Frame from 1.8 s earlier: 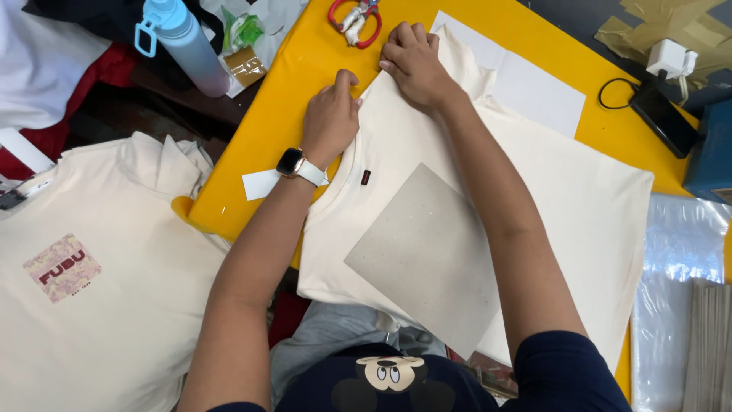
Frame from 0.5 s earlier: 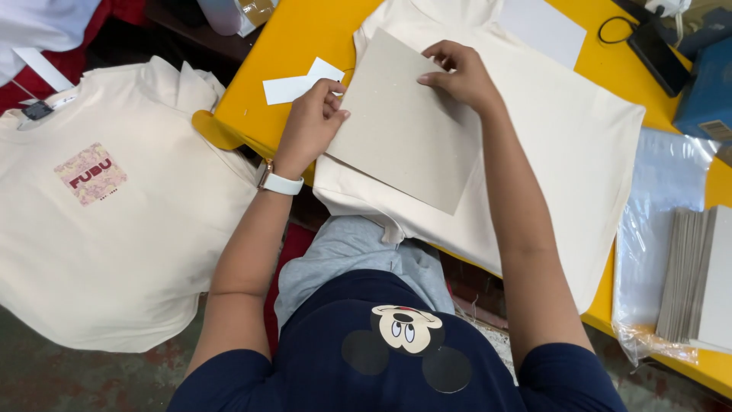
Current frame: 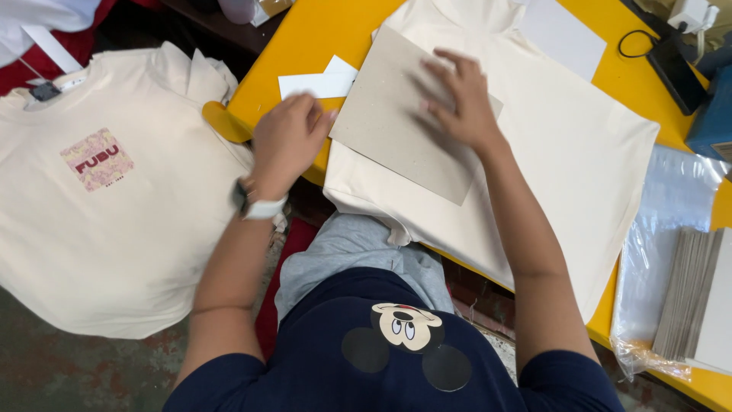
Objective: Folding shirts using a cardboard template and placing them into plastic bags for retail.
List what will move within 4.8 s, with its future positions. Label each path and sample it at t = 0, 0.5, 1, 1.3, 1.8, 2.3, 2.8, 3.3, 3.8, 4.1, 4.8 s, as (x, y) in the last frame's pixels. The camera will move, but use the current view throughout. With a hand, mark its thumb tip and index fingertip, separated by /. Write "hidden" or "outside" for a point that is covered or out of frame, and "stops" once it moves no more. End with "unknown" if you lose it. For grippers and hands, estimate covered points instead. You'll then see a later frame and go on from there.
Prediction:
cream T-shirt with hang tags: (486, 143) (488, 143) (485, 145) (485, 144) (494, 141) (501, 132) (499, 143) (501, 141) (500, 132) (503, 130) (521, 132)
grey cardboard template: (414, 117) (418, 114) (414, 109) (412, 106) (417, 107) (433, 91) (441, 88) stops
left hand: (332, 114)/(314, 124) (353, 217)/(344, 191) (359, 221)/(358, 207) (361, 229)/(360, 205) (380, 212)/(344, 209) (414, 71)/(395, 84) (412, 74)/(391, 79) (407, 68)/(391, 72) (411, 69)/(392, 73) (408, 67)/(391, 73) (403, 78)/(384, 79)
right hand: (422, 104)/(424, 61) (403, 171)/(394, 127) (400, 161)/(390, 118) (399, 159)/(388, 116) (405, 162)/(391, 120) (408, 144)/(411, 104) (597, 271)/(614, 280) (613, 282)/(638, 273) (599, 269)/(593, 249) (649, 246)/(646, 216) (450, 160)/(446, 155)

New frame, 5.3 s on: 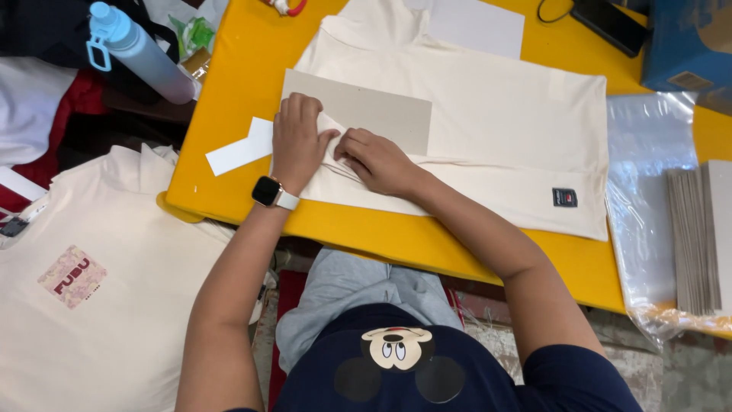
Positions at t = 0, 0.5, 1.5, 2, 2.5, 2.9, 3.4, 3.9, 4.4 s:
cream T-shirt with hang tags: (446, 132) (441, 144) (443, 158) (445, 161) (429, 157) (434, 159) (434, 161) (447, 162) (441, 163)
left hand: (336, 132)/(320, 111) (329, 131)/(330, 110) (297, 66)/(293, 56) (372, 130)/(357, 83) (365, 132)/(355, 91) (369, 132)/(360, 94) (367, 135)/(359, 98) (330, 125)/(351, 122) (344, 132)/(357, 105)
right hand: (343, 163)/(341, 157) outside (342, 203)/(323, 207) (337, 239)/(312, 224) (580, 105)/(569, 88) (595, 187)/(589, 172) (574, 165)/(570, 134) (407, 189)/(407, 188) (403, 126)/(411, 117)

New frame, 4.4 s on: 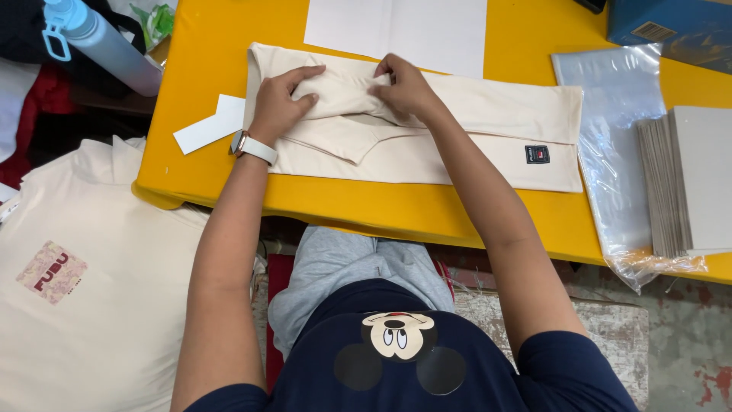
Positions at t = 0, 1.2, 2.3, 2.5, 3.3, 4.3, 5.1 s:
cream T-shirt with hang tags: (412, 124) (421, 122) (419, 128) (418, 125) (376, 117) (298, 115) (350, 131)
left hand: (312, 98)/(322, 69) (258, 32)/(250, 46) (322, 102)/(307, 64) (312, 106)/(300, 72) (309, 116)/(299, 82) (258, 114)/(271, 90) (286, 60)/(247, 50)
right hand: (371, 89)/(378, 79) (297, 121)/(286, 91) (301, 134)/(299, 111) (356, 86)/(332, 62) (521, 96)/(530, 73) (404, 109)/(407, 105) (358, 51)/(381, 26)

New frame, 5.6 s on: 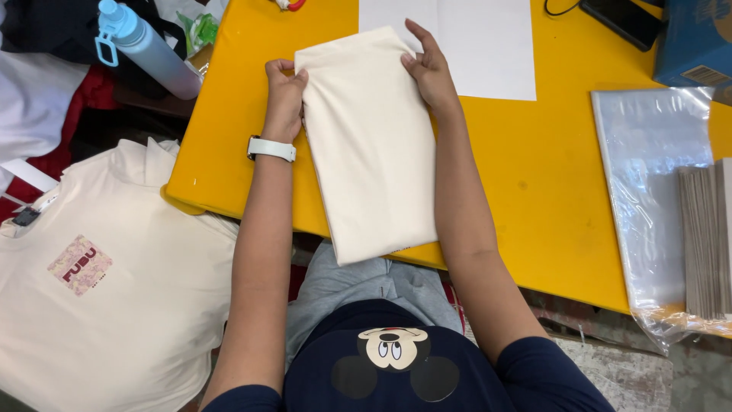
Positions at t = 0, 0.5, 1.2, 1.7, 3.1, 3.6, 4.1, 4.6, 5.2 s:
cream T-shirt with hang tags: (372, 143) (372, 148) (372, 149) (373, 150) (456, 83) (469, 161) (468, 152) (464, 145) (454, 143)
left hand: (302, 70)/(291, 67) (315, 79)/(290, 55) (316, 87)/(292, 64) (316, 97)/(298, 114) (407, 96)/(379, 88) (432, 235)/(455, 233) (459, 190)/(455, 185) (446, 201)/(444, 199) (503, 196)/(495, 194)
right hand: (403, 55)/(406, 21) (400, 59)/(403, 31) (394, 49)/(400, 20) (407, 83)/(425, 83) unknown

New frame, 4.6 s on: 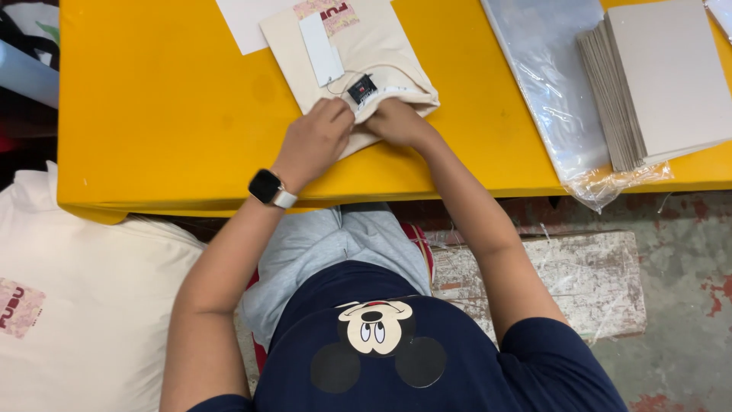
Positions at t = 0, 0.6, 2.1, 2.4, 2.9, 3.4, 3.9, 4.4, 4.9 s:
left hand: (348, 128)/(346, 128) (416, 114)/(411, 116) (327, 166)/(334, 159) (311, 147)/(299, 131) (342, 159)/(328, 143) (357, 160)/(348, 146) (444, 106)/(422, 111) (431, 121)/(411, 109) (355, 162)/(351, 137)
right hand: (360, 121)/(352, 112) (423, 104)/(427, 99) (376, 141)/(375, 139) (435, 123)/(453, 117) (420, 112)/(434, 115) (452, 107)/(462, 98) (448, 98)/(445, 101) (440, 101)/(443, 95) (435, 113)/(434, 113)

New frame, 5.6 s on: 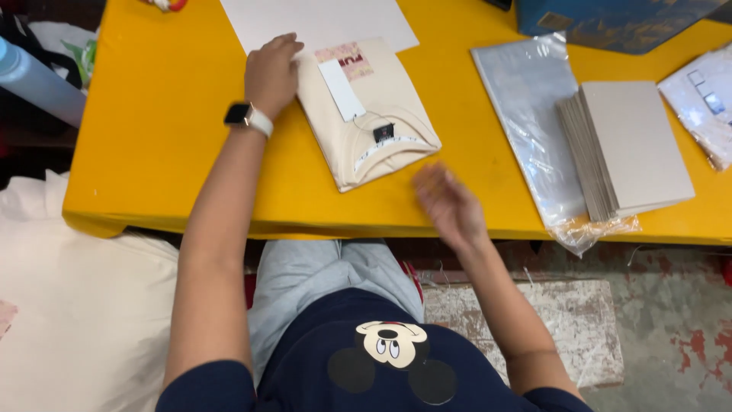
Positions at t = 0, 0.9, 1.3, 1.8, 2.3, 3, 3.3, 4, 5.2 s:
cream T-shirt with hang tags: (364, 112) (487, 190) (441, 145) (404, 153) (398, 153) (405, 150) (379, 142) (385, 151) (399, 178)
white paper sheet: (318, 18) (306, 99) (323, 125) (305, 122) (321, 101) (377, 125) (367, 101) (378, 114) (397, 139)
left hand: (295, 69)/(304, 51) (283, 121)/(291, 111) (324, 167)/(334, 138) (303, 143)/(307, 118) (306, 137)/(300, 114) (387, 189)/(401, 181) (333, 149)/(341, 148) (385, 106)/(370, 78) (403, 144)/(387, 108)
right hand: (445, 176)/(440, 163) (517, 210)/(525, 198) (482, 169)/(490, 151) (444, 163)/(460, 145) (410, 146)/(416, 136) (457, 177)/(475, 166) (425, 192)/(421, 179) (432, 141)/(427, 142) (482, 67)/(491, 68)

